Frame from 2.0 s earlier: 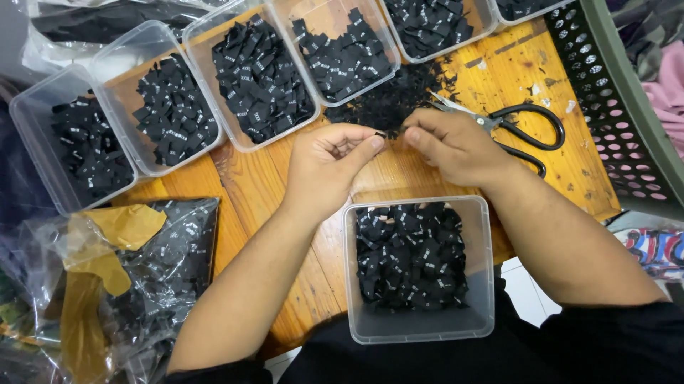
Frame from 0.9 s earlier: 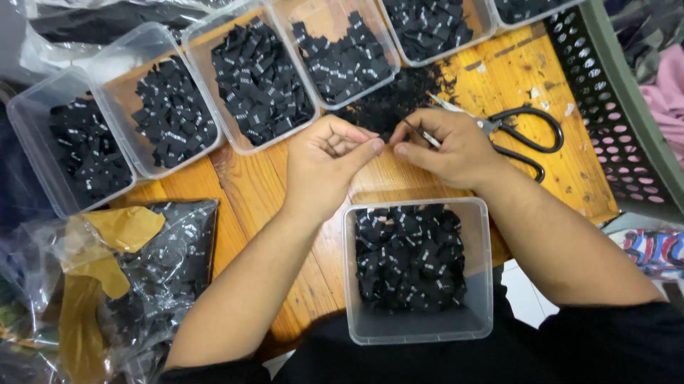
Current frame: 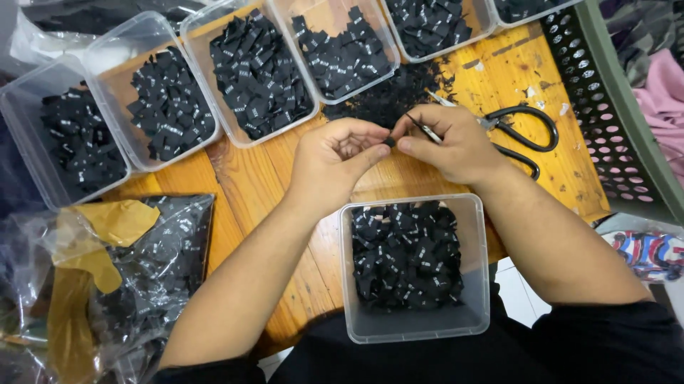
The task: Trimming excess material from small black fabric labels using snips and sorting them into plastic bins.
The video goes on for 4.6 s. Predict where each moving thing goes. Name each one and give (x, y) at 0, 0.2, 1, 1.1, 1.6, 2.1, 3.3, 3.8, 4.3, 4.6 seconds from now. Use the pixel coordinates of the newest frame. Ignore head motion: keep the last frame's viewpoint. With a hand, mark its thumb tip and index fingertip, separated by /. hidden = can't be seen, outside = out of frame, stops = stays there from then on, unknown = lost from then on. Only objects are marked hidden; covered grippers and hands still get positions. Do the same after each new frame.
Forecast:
small black thread snips: (426, 130) (424, 132) (401, 128) (400, 131) (401, 135) (400, 138) (396, 133) stops
small black fabric label: (390, 142) (390, 142) (372, 127) (372, 129) (376, 135) (378, 138) (379, 132) stops
left hand: (392, 151)/(387, 131) (392, 153)/(388, 133) (366, 129)/(368, 121) (366, 129)/(368, 121) (374, 136)/(375, 131) (375, 141)/(377, 138) (374, 137)/(375, 129) stops

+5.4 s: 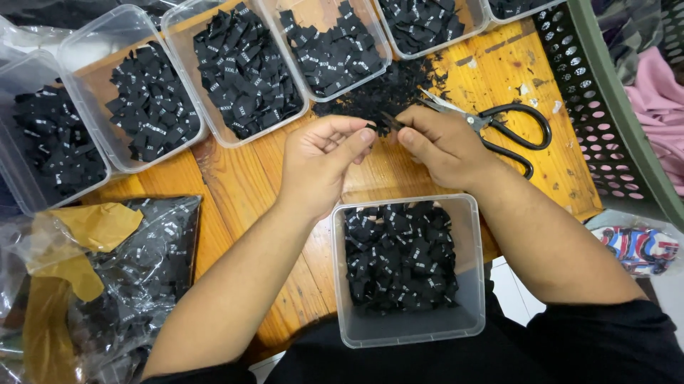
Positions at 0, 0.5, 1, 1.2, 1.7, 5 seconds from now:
small black thread snips: (395, 124) (421, 134) (430, 121) (425, 125) (427, 128) (415, 135)
small black fabric label: (372, 127) (388, 137) (389, 133) (356, 135) hidden hidden
left hand: (369, 134)/(368, 125) (385, 146)/(377, 120) (380, 143)/(382, 133) (351, 139)/(352, 133) (38, 177)/(53, 197) (421, 287)/(442, 257)
right hand: (402, 126)/(393, 140) (391, 140)/(393, 135) (398, 127)/(398, 123) (400, 128)/(393, 104) (403, 133)/(399, 112) (389, 141)/(384, 132)

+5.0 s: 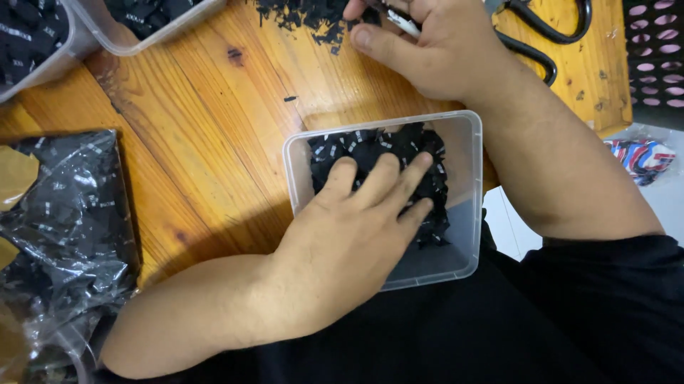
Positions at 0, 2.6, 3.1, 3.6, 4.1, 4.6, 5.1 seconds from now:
small black thread snips: (398, 18) hidden hidden hidden (395, 18) (367, 13) (365, 22)
small black fabric label: hidden hidden hidden hidden (378, 130) (313, 5) (322, 29)
left hand: (403, 232)/(430, 194) (348, 222)/(340, 247) (352, 211)/(349, 239) (365, 210)/(367, 219) (372, 148)/(380, 127) (307, 10)/(313, 7) (316, 20)/(319, 38)

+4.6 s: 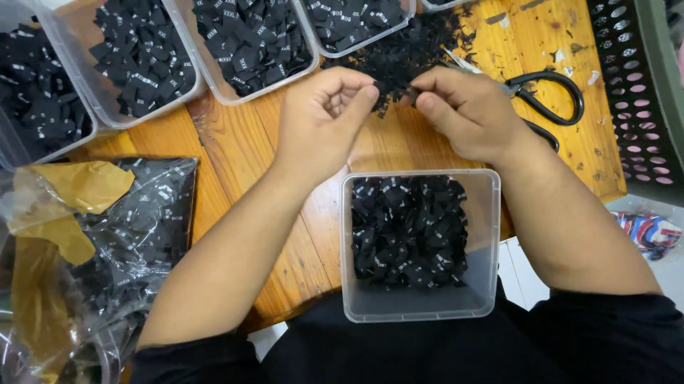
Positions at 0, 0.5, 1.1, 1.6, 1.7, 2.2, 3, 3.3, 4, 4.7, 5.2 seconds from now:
small black thread snips: (413, 94) (410, 99) (408, 103) (405, 104) (405, 104) (403, 104) (406, 98) stops
small black fabric label: (378, 87) (385, 104) (387, 108) (388, 101) (389, 101) (389, 99) (391, 102) (381, 87) stops
left hand: (374, 90)/(378, 89) (381, 97)/(382, 109) (385, 103)/(386, 114) (384, 101)/(385, 112) (385, 101)/(385, 112) (386, 100)/(386, 111) (386, 102)/(387, 105) (376, 91)/(379, 90) (384, 97)/(386, 90) stops
right hand: (422, 96)/(409, 95) (414, 110)/(407, 99) (413, 114)/(402, 101) (414, 114)/(399, 106) (414, 114)/(399, 106) (412, 113)/(401, 107) (417, 104)/(404, 107) (417, 102)/(404, 101) (411, 105)/(404, 102) stops

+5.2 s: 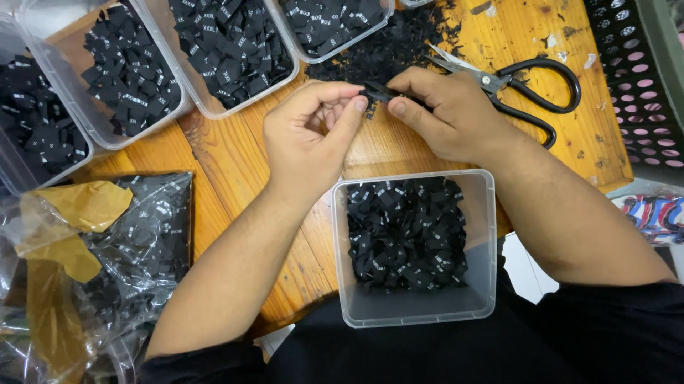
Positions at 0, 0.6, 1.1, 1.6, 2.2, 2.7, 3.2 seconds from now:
left hand: (363, 100)/(362, 91) (357, 97)/(359, 93) (363, 103)/(363, 103) (365, 100)/(366, 98) (362, 99)/(362, 95) (366, 103)/(366, 99) (365, 104)/(364, 107)

